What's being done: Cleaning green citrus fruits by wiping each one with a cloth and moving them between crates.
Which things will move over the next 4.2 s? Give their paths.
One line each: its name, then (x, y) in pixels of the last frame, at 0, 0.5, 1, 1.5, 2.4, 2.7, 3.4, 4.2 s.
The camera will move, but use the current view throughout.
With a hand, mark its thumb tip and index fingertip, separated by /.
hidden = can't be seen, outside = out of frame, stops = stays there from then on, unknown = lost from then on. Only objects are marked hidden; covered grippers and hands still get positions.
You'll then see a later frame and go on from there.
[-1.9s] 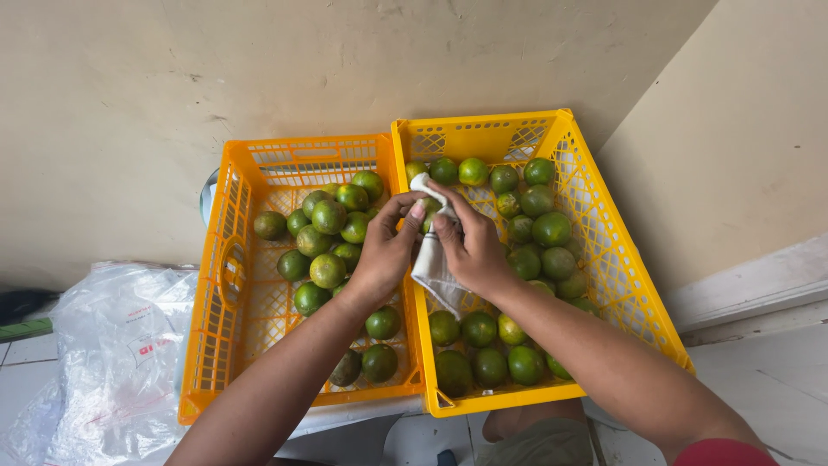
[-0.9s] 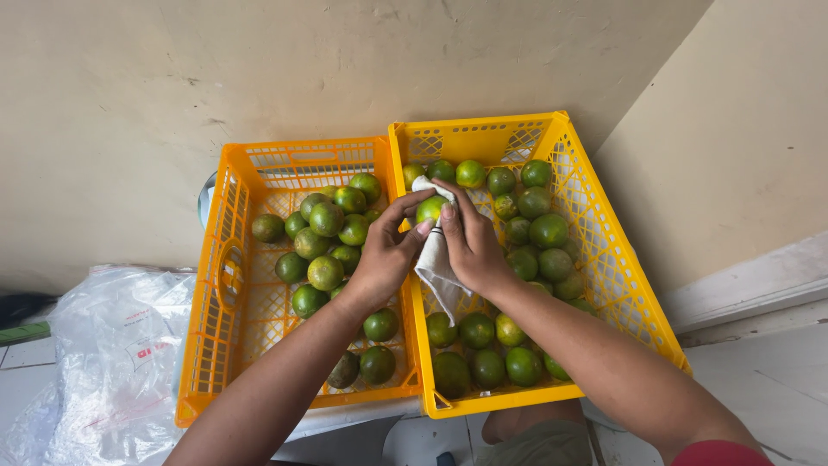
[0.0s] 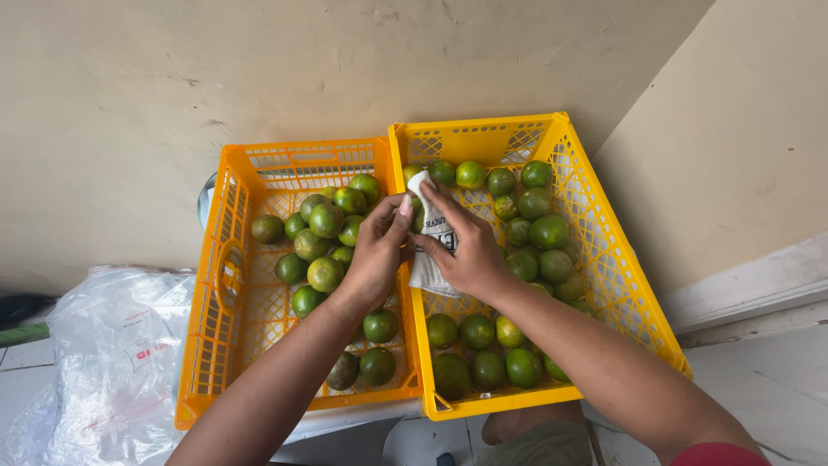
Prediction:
white printed cloth: (431, 236) (433, 233) (437, 236) (441, 244) (444, 237) (492, 311) (474, 315) (467, 301)
green citrus fruit: (413, 212) (414, 218) (418, 214) (422, 214) (375, 223) (376, 225) (380, 228) hidden
left hand: (407, 203)/(423, 199) (417, 211)/(418, 223) (421, 212)/(414, 204) (412, 201)/(413, 203) (393, 227)/(370, 215) (395, 227)/(372, 216) (398, 235)/(379, 219) (391, 212)/(381, 200)
right hand: (416, 233)/(422, 181) (414, 241)/(416, 188) (421, 235)/(419, 185) (439, 211)/(423, 194) (451, 237)/(441, 231) (459, 296)/(437, 288) (429, 343)/(430, 314) (426, 335)/(450, 324)

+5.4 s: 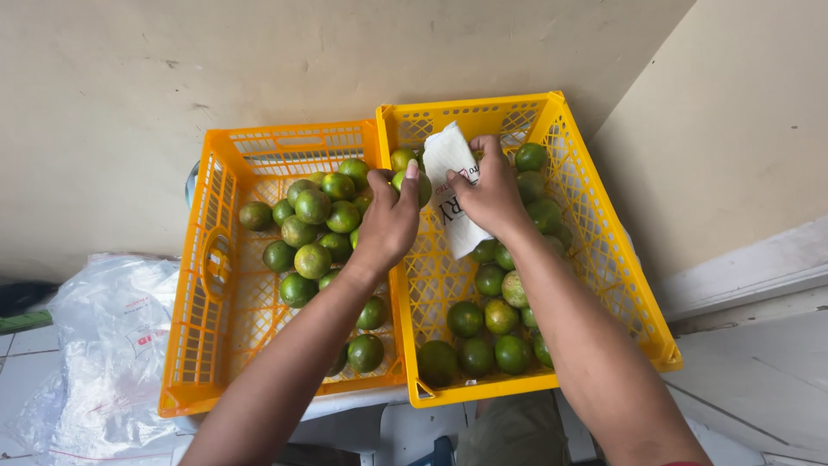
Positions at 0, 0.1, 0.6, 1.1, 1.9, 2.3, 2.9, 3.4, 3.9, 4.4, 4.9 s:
white printed cloth: (452, 189) (445, 200) (421, 204) (427, 204) (414, 192) (416, 187) (413, 202) (415, 218) stops
green citrus fruit: (413, 188) (414, 182) (407, 181) (410, 174) (395, 171) (400, 167) (402, 176) (409, 184) (403, 193) (412, 188) (409, 188)
left hand: (409, 164)/(398, 177) (411, 162)/(405, 169) (407, 175)/(413, 165) (417, 179)/(412, 154) (381, 169)/(395, 154) (387, 169)/(403, 157) (384, 169)/(402, 153) (406, 191)/(408, 163) (406, 194)/(413, 167) stops
right hand: (450, 173)/(470, 149) (446, 168)/(447, 155) (432, 174)/(406, 150) (439, 168)/(422, 132) (406, 182)/(402, 144) (406, 177)/(407, 137) (415, 175)/(408, 139) (431, 172)/(415, 146) (428, 174)/(416, 146) (434, 173)/(417, 146) (435, 174)/(415, 150)

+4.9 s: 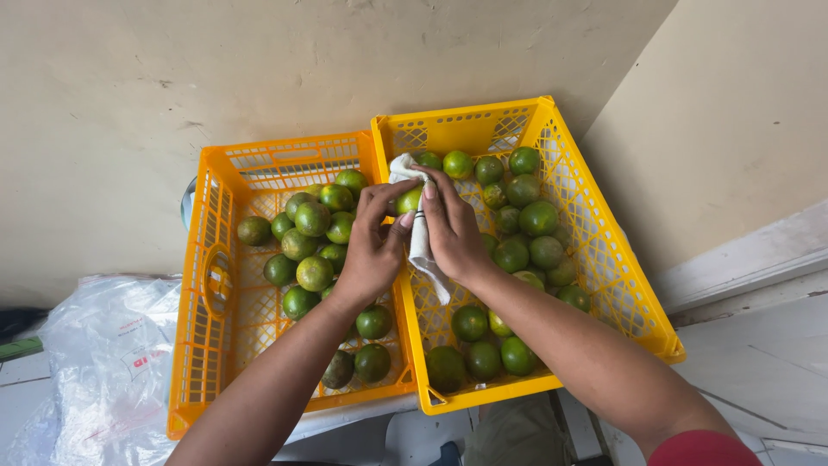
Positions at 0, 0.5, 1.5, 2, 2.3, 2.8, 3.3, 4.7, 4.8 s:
white printed cloth: (419, 233) (419, 234) (421, 233) (415, 236) (401, 215) (402, 208) (404, 199) (412, 205) (414, 231)
green citrus fruit: (409, 199) (410, 201) (410, 195) (403, 193) (388, 200) (384, 196) (389, 188) (399, 194) (409, 199)
left hand: (405, 208)/(411, 177) (405, 208)/(414, 178) (406, 204)/(408, 173) (402, 204)/(398, 166) (373, 180)/(402, 184) (364, 185)/(386, 174) (375, 192)/(397, 177) (390, 189)/(403, 176) (410, 204)/(412, 177)
right hand: (434, 184)/(411, 161) (433, 182)/(411, 162) (439, 178)/(412, 165) (424, 187)/(409, 159) (392, 211)/(386, 170) (398, 208)/(389, 167) (400, 207)/(393, 167) (403, 207)/(399, 169) (426, 191)/(409, 162)

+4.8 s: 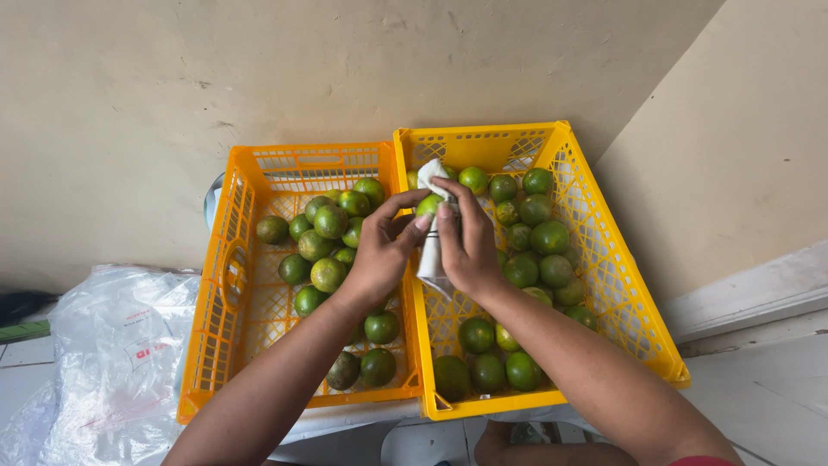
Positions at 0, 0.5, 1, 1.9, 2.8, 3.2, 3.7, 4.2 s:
white printed cloth: (432, 239) (435, 241) (431, 244) (432, 239) (438, 243) (430, 242) (475, 213) (481, 208)
green citrus fruit: (430, 208) (431, 205) (425, 210) (429, 207) (435, 211) (425, 208) (401, 208) (327, 253)
left hand: (429, 214)/(432, 189) (428, 216)/(429, 186) (420, 220)/(428, 187) (424, 222)/(425, 187) (430, 225)/(432, 185) (418, 214)/(420, 195) (414, 208)/(392, 189) (366, 250)/(339, 232)
right hand: (448, 202)/(432, 173) (454, 204)/(436, 174) (447, 201)/(428, 170) (444, 203)/(429, 173) (456, 201)/(436, 174) (435, 212)/(426, 172) (468, 190)/(486, 165) (505, 219)/(484, 181)

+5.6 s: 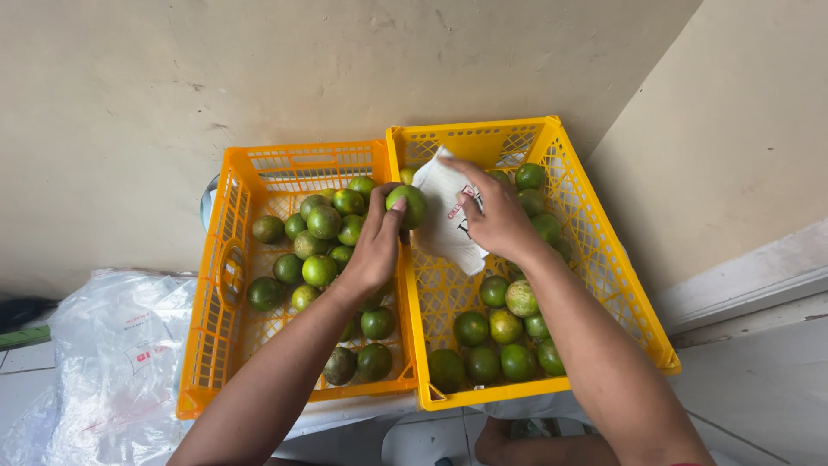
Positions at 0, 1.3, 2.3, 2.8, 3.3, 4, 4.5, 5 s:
white printed cloth: (446, 214) (435, 237) (427, 234) (428, 235) (431, 238) (428, 215) (430, 217) (423, 218)
green citrus fruit: (405, 206) (428, 209) (422, 205) (422, 205) (428, 206) (413, 200) (418, 195) (409, 200)
left hand: (396, 197)/(405, 188) (424, 220)/(423, 188) (415, 214)/(421, 185) (416, 210)/(416, 182) (421, 214)/(424, 182) (398, 200)/(415, 192) (407, 208)/(417, 182) (393, 194)/(410, 179)
right hand: (464, 196)/(440, 156) (457, 197)/(434, 171) (454, 202)/(430, 172) (445, 197)/(424, 170) (450, 200)/(430, 172) (419, 210)/(419, 172) (422, 208)/(426, 166) (412, 215)/(410, 175)

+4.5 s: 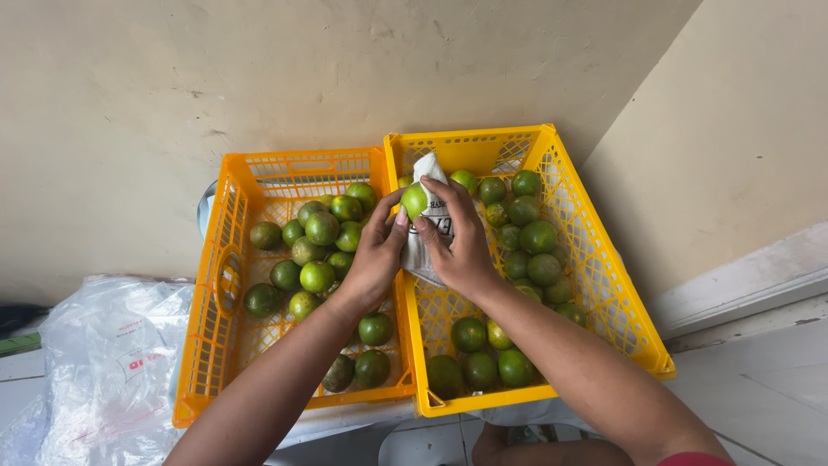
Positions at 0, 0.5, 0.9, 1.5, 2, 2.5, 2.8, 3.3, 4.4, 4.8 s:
white printed cloth: (428, 223) (421, 224) (424, 222) (427, 226) (423, 230) (420, 233) (431, 248) (425, 241) (428, 228) (430, 253)
green citrus fruit: (415, 201) (407, 206) (411, 208) (417, 200) (414, 209) (410, 211) (428, 210) (427, 202) (417, 205) (424, 221)
left hand: (405, 214)/(415, 188) (392, 200)/(408, 186) (397, 206)/(414, 199) (407, 210)/(413, 192) (403, 209)/(413, 191) (397, 202)/(413, 207) (428, 220)/(430, 188) (417, 218)/(418, 188) (401, 212)/(406, 199) (423, 229)/(428, 194)
right hand: (420, 214)/(424, 173) (411, 221)/(408, 181) (417, 214)/(414, 172) (426, 208)/(424, 166) (421, 213)/(414, 178) (412, 221)/(406, 187) (456, 197)/(436, 176) (444, 204)/(436, 168) (424, 208)/(423, 173) (453, 198)/(430, 184)

